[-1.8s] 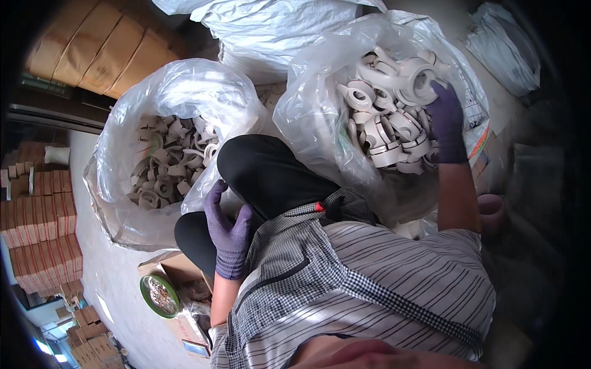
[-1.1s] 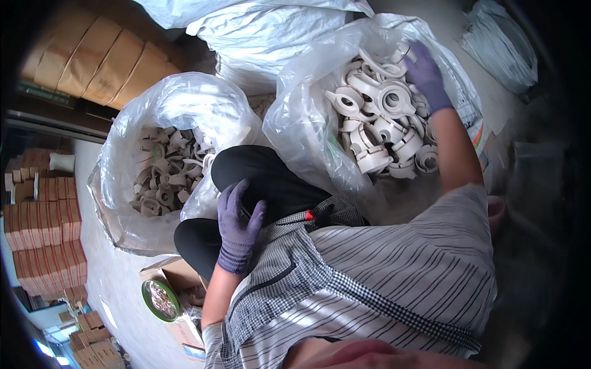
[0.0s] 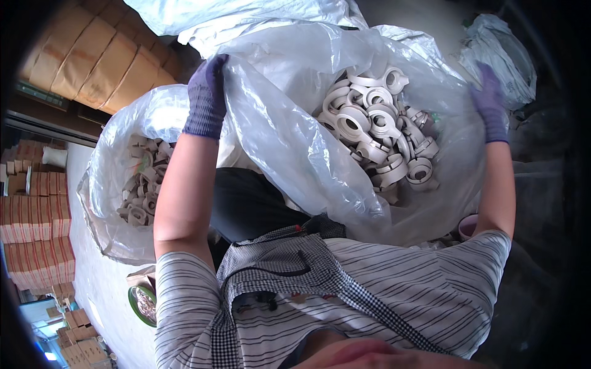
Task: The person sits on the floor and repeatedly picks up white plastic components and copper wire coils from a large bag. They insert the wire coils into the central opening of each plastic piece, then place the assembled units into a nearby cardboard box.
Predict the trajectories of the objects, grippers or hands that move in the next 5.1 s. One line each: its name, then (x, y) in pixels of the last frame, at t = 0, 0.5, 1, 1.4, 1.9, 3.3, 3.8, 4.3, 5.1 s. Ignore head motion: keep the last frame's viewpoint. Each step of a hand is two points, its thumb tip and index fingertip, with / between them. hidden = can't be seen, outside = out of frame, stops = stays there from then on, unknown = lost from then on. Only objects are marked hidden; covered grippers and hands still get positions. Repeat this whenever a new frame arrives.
clear plastic bag of white parts: (360, 134) (345, 118) (350, 126) (339, 124) (344, 125) (345, 114) (209, 142) stops
left hand: (218, 67)/(222, 58) (213, 98)/(216, 91) (221, 87)/(226, 77) (223, 101)/(223, 89) (221, 108)/(218, 95) (246, 214)/(234, 194) (178, 271)/(175, 269) (217, 300)/(219, 301) (216, 283)/(215, 286)
right hand: (468, 83)/(472, 62) (473, 33)/(478, 33) (335, 165)/(326, 153) (419, 94)/(417, 87) (366, 141)/(360, 122) (320, 85)/(320, 75) (223, 123)/(222, 115) (226, 182)/(215, 173) (224, 183)/(215, 172)

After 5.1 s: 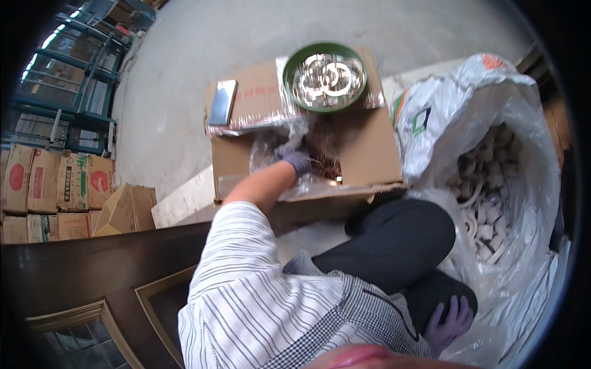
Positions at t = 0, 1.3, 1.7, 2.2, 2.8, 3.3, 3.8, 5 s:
bunch of copper rings: hidden hidden hidden hidden hidden (322, 155) (298, 141) (426, 272)
left hand: (323, 171)/(316, 161) (315, 172)/(312, 171) (316, 176)/(314, 177) (315, 180)/(310, 180) (322, 169)/(313, 169) (318, 159)/(309, 154) (305, 143)/(300, 139) (405, 315)/(426, 275)
right hand: (444, 310)/(457, 302) (444, 308)/(458, 300) (443, 306)/(458, 300) (441, 301)/(457, 295) (442, 300)/(457, 295) (442, 299)/(457, 294) (443, 299)/(457, 292) (415, 272)/(451, 246)

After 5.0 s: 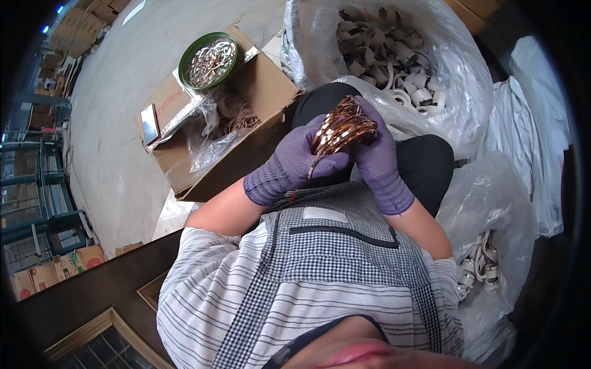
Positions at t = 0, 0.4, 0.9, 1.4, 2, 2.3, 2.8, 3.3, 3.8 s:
bunch of copper rings: (344, 127) (345, 141) (383, 174) (426, 195) (443, 201) (466, 181) (459, 194) (440, 193) (445, 202)
left hand: (345, 164)/(347, 130) (336, 172)/(349, 144) (337, 212)/(365, 158) (365, 178)/(372, 183) (372, 196)/(387, 143) (345, 167)/(351, 134) (342, 163)/(349, 137) (386, 214)/(409, 162) (399, 203)/(416, 178)
right hand: (339, 137)/(355, 100) (356, 153)/(357, 123) (390, 144)/(382, 122) (431, 163)/(425, 155) (460, 200)/(462, 169) (491, 190)/(488, 166) (478, 170)/(473, 147) (463, 174)/(457, 144) (448, 171)/(443, 156)

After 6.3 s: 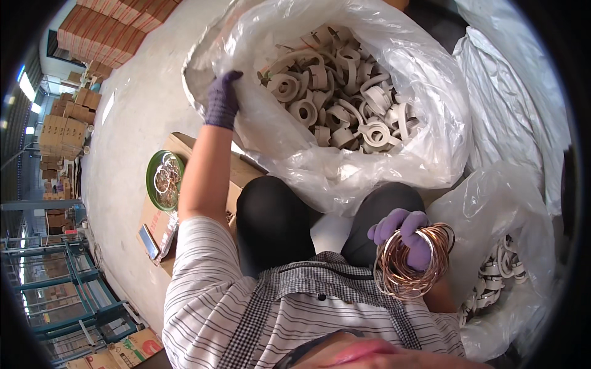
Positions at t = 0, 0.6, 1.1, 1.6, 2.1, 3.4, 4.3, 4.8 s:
white woven sack with clear liner: (331, 97) (335, 106) (338, 119) stops
bunch of copper rings: (413, 260) (402, 260) (417, 266) (414, 266) (396, 294) (427, 287) (420, 271) (470, 328)
white plastic collar with curved handle: (284, 87) (284, 87) (287, 92) (306, 92) (365, 254) (383, 254) stops
left hand: (235, 73)/(237, 72) (318, 160)/(326, 148) (309, 109)/(301, 98) (312, 93)/(308, 84) (377, 237)/(386, 207) (375, 234)/(391, 212) (377, 241)/(390, 240) (371, 234)/(388, 236)
right hand: (411, 234)/(403, 238) (402, 238)/(396, 242) (422, 241)/(415, 250) (416, 240)/(413, 236) (389, 275)/(382, 256) (422, 257)/(417, 239) (437, 241)/(445, 216) (508, 292)/(500, 311)

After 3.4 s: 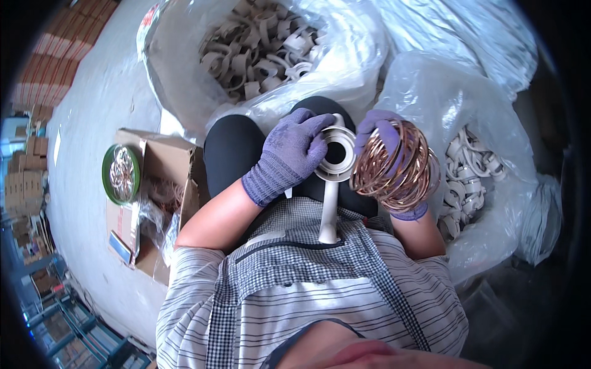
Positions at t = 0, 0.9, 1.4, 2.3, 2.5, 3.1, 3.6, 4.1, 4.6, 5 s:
bunch of copper rings: (394, 166) (383, 162) (465, 190) (402, 192) (391, 208) (375, 185) (386, 192) (391, 201) (382, 203) (378, 206)
white plastic collar with curved handle: (335, 155) (331, 141) (331, 141) (331, 141) (331, 141) (330, 140) (332, 144) (335, 145) (339, 147) (342, 152)
single copper ring: hidden (354, 125) (348, 123) (363, 146) (367, 183) (333, 140) (331, 139) (338, 138) (338, 141) (339, 143)
left hand: (320, 138)/(329, 116) (314, 122)/(330, 122) (306, 117)/(327, 120) (319, 139)/(342, 139) (339, 182)/(357, 178) (315, 127)/(318, 114) (318, 122)/(316, 117) (322, 114)/(319, 117) (334, 121)/(334, 111) (333, 130)/(339, 114)
right hand: (373, 134)/(361, 122) (385, 126)/(384, 102) (483, 136)/(488, 159) (404, 150)/(392, 123) (400, 170)/(395, 140) (358, 172)/(345, 145) (389, 160)/(383, 157) (408, 145)/(390, 158) (370, 180)/(360, 166) (377, 182)/(359, 170)

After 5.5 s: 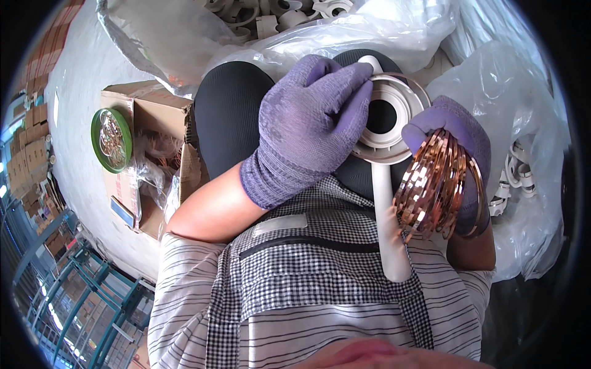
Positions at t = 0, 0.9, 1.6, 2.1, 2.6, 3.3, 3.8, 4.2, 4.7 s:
bunch of copper rings: (436, 186) (415, 208) (419, 207) (421, 195) (426, 189) (424, 201) (427, 192) stops
white plastic collar with curved handle: (383, 120) (372, 130) (382, 130) (380, 128) (380, 128) (384, 128) (381, 125) stops
single copper ring: (386, 117) (374, 133) (376, 148) (381, 128) stops
left hand: (362, 94)/(366, 68) (355, 125)/(385, 92) (365, 129)/(366, 103) (365, 102)/(372, 85) (360, 95)/(362, 87) (374, 90)/(368, 86) (345, 103)/(372, 78) (332, 132)/(349, 80) (350, 118)/(351, 90)
right hand: (433, 156)/(418, 121) (380, 155)/(400, 100) (402, 154)/(416, 103) (409, 152)/(409, 104) (414, 147)/(410, 104) (423, 155)/(430, 109) (439, 164)/(434, 108) (435, 158)/(436, 105) (436, 161)/(431, 112)

